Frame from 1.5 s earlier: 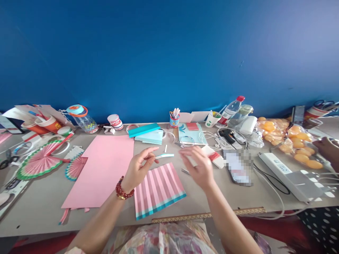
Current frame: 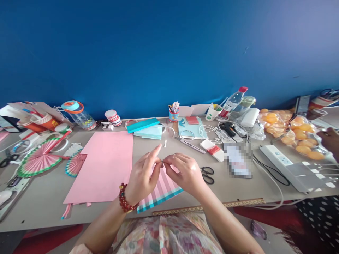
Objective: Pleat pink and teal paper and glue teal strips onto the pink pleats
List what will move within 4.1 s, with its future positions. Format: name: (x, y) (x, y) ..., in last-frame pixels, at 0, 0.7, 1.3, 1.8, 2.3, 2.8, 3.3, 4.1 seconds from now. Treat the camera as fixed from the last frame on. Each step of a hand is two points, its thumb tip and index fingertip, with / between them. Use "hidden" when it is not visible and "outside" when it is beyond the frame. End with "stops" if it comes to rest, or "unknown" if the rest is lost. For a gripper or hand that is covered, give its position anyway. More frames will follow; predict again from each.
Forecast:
narrow teal paper strip: (162, 163) (161, 163) (162, 164) (152, 155) (83, 152) (142, 155) (149, 152) (146, 156)
white tape backing strip: hidden hidden hidden (175, 149) (176, 137) stops
left hand: (159, 164)/(162, 145) (159, 164)/(161, 144) (160, 164)/(161, 144) (137, 158)/(135, 140) (67, 157)/(51, 140) (138, 155)/(139, 140) (147, 153)/(145, 137) (141, 149)/(143, 135)
right hand: (168, 163)/(164, 166) (167, 164)/(163, 167) (167, 164)/(165, 168) (187, 148)/(184, 150) (196, 124)/(195, 127) (152, 165)/(151, 156) (151, 156)/(151, 157) (160, 146)/(156, 144)

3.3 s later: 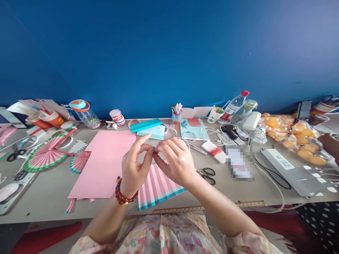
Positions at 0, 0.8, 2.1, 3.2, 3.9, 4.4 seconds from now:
narrow teal paper strip: (154, 150) (151, 153) (145, 149) (162, 170) (162, 160) (161, 153)
black-handled scissors: (203, 174) (203, 174) (203, 174) (203, 174) (203, 172) (203, 181)
left hand: (152, 150)/(151, 135) (147, 146)/(149, 133) (127, 135)/(124, 134) (167, 164)/(165, 165) (160, 153)/(158, 150) (159, 152)/(157, 148)
right hand: (156, 153)/(156, 154) (165, 145)/(161, 142) (161, 161)/(163, 161) (173, 154)/(167, 153) (212, 178)/(208, 173) (218, 183)/(211, 178)

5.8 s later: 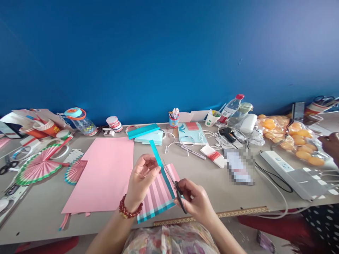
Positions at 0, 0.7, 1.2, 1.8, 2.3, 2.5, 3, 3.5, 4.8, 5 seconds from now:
black-handled scissors: (176, 187) (174, 189) (174, 189) (175, 189) (176, 188) (176, 188) (177, 187) (178, 187) (204, 171) (204, 170)
right hand: (174, 199)/(180, 194) (172, 196)/(180, 195) (173, 196)/(182, 196) (173, 197)/(182, 198) (173, 195)/(183, 197) (173, 196)/(183, 197) (174, 194)/(184, 197) (174, 194)/(184, 197) (207, 176)/(211, 177) (209, 176)/(213, 176)

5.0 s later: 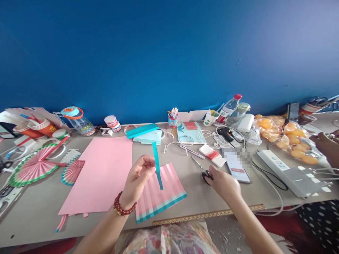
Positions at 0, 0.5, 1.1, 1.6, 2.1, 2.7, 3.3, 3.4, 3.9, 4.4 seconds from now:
narrow teal paper strip: (158, 166) (171, 177) (162, 166) (161, 155) (154, 162) (149, 167) (164, 155) (165, 156) (164, 165) (165, 166)
pleated pink paper with teal border: (159, 193) (159, 193) (159, 193) (159, 193) (159, 193) (159, 193) (164, 189) (165, 189) (165, 189) (170, 188)
left hand: (153, 167)/(155, 162) (167, 179)/(166, 182) (152, 164)/(157, 165) (142, 169)/(142, 167) (127, 168)/(128, 168) (126, 177)/(127, 178) (153, 172)/(153, 175) (149, 172)/(148, 175) (143, 176)/(144, 175) (141, 173)/(142, 174)
right hand: (208, 176)/(212, 176) (181, 162)/(181, 160) (180, 156)/(183, 159) (186, 143)/(189, 143) (178, 155)/(182, 157) (168, 168)/(169, 161) (177, 167)/(179, 158) (179, 167)/(183, 158) (183, 169)/(187, 160) (186, 165)/(185, 163)

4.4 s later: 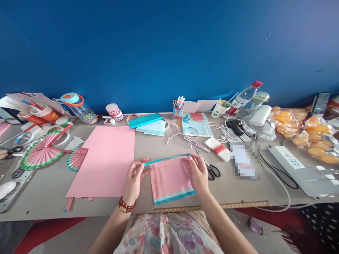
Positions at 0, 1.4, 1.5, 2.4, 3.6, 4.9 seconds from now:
narrow teal paper strip: (167, 158) (174, 155) (174, 155) (170, 153) (173, 161) (171, 158)
pleated pink paper with teal border: (172, 180) (178, 177) stops
left hand: (143, 164)/(143, 164) (152, 161)/(154, 158) (154, 162)/(155, 158) (148, 169)/(144, 164) (151, 161)/(151, 163) (151, 162)/(152, 163)
right hand: (190, 158)/(189, 156) (196, 152)/(198, 154) (194, 152)/(196, 153) (200, 145)/(203, 145) unknown

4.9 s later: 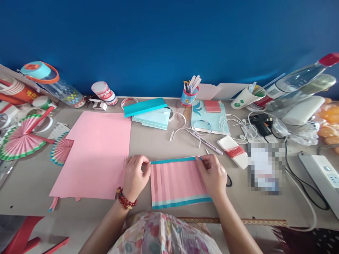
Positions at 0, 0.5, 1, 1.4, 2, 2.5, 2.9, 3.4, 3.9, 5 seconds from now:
left hand: (148, 163)/(149, 165) (149, 162)/(150, 165) (148, 161)/(150, 163) (148, 161)/(149, 163) (148, 161)/(149, 163) (147, 162)/(149, 162) (148, 169)/(153, 163) (153, 178)/(157, 165) (153, 177)/(161, 165) (159, 180)/(163, 168)

